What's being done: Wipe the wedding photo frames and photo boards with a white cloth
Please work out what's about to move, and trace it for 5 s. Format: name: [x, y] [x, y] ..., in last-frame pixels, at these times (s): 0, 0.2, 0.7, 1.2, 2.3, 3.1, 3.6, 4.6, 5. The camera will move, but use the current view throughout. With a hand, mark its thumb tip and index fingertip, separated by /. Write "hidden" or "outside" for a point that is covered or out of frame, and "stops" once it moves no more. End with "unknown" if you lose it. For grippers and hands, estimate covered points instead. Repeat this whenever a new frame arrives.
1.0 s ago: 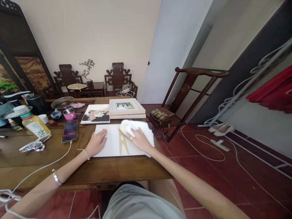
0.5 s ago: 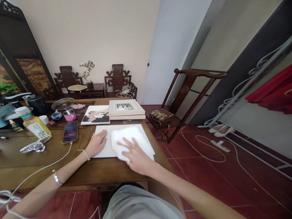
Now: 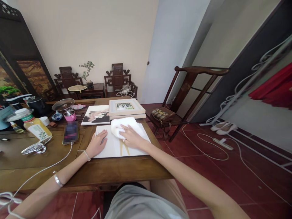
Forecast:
white cloth: [126, 129] [125, 126] [126, 152] [119, 132] [107, 125] [145, 141] [137, 125] [137, 123] [143, 140]
left hand: [106, 139]/[110, 133] [107, 138]/[110, 133] [106, 139]/[110, 133] [101, 130]/[104, 126] [107, 138]/[111, 135] [107, 139]/[109, 132] unknown
right hand: [126, 139]/[118, 137] [119, 134]/[114, 131] [130, 172]/[120, 170] [113, 145]/[108, 140] [99, 131]/[100, 127] [145, 154]/[140, 156] [133, 131]/[132, 132] [132, 133]/[129, 132] [147, 158]/[140, 160]

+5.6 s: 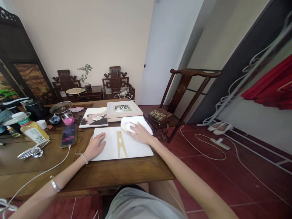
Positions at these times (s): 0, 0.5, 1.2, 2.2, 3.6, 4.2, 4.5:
white cloth: [135, 125] [141, 147] [127, 143] [124, 145] [118, 130] [115, 126] [137, 126]
right hand: [129, 132]/[128, 131] [137, 160]/[135, 161] [126, 159]/[118, 158] [124, 162]/[116, 161] [112, 134]/[113, 136] [108, 127]/[110, 127] [133, 128]/[133, 130]

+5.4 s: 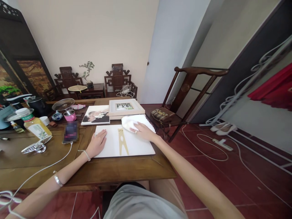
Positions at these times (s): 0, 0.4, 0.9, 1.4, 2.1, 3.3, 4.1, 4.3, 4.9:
white cloth: [136, 124] [148, 149] [137, 125] [146, 147] [130, 131] [128, 151] [117, 138] [118, 152] [107, 127]
left hand: [105, 138]/[108, 133] [106, 138]/[109, 133] [106, 138]/[109, 133] [106, 138]/[109, 133] [106, 138]/[109, 133] [106, 138]/[109, 133] [101, 131]/[104, 127] [103, 132]/[106, 129] [106, 138]/[110, 135]
right hand: [132, 130]/[132, 130] [146, 161]/[146, 160] [133, 128]/[134, 131] [144, 155]/[148, 159] [124, 139]/[122, 141] [122, 167]/[115, 165] [113, 155]/[108, 154] [120, 169]/[116, 170] [99, 127]/[101, 129]

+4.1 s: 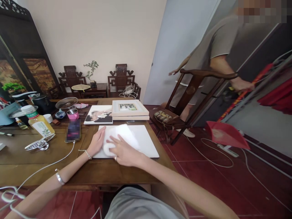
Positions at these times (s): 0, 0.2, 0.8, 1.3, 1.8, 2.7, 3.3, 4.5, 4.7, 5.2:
white cloth: [120, 139] [121, 153] [110, 127] [141, 127] [149, 149] [151, 154] [139, 131] [131, 146] [130, 153] [123, 127]
left hand: [104, 131]/[107, 127] [106, 132]/[108, 129] [108, 138]/[113, 135] unknown
right hand: [116, 157]/[110, 155] [123, 171]/[119, 172] [102, 126]/[104, 129] [135, 128]/[135, 129] [148, 161]/[148, 161] [150, 167]/[149, 169] [131, 134]/[131, 133] [126, 161]/[124, 161] [129, 170]/[127, 170] [117, 133]/[115, 133]

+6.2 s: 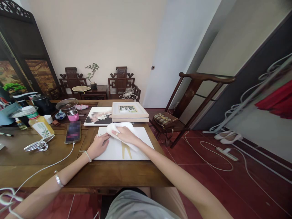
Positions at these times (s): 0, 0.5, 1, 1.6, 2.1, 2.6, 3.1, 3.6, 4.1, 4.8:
white cloth: [121, 131] [113, 128] [141, 131] [141, 132] [144, 140] [140, 132] [145, 146] [136, 132] [139, 153] [127, 129]
right hand: [112, 131]/[114, 133] [107, 127]/[109, 127] [138, 135]/[138, 137] [139, 136]/[139, 137] [142, 147]/[142, 149] [135, 135]/[135, 135] [142, 156]/[141, 155] [129, 134]/[130, 138] [137, 168]/[131, 169] [120, 136]/[118, 136]

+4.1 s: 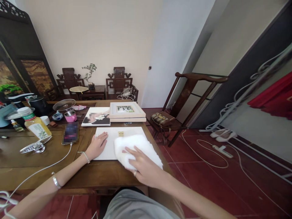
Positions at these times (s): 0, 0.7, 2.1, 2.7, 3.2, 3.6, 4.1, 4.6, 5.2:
white cloth: [136, 152] [124, 129] [116, 155] [110, 129] [138, 130] [146, 150] [143, 134] [134, 146] [137, 131]
left hand: [106, 140]/[110, 136] [106, 140]/[110, 136] [103, 132]/[106, 130] [107, 142]/[111, 136] [108, 142]/[110, 136] [108, 142]/[110, 136] [106, 140]/[107, 134] [108, 141]/[110, 135] [106, 141]/[110, 135]
right hand: [133, 167]/[128, 168] [117, 136]/[115, 136] [118, 173]/[115, 172] [103, 127]/[105, 129] [133, 128]/[133, 130] [143, 160]/[146, 164] [137, 133]/[138, 137] [126, 157]/[123, 158] [129, 132]/[129, 136]

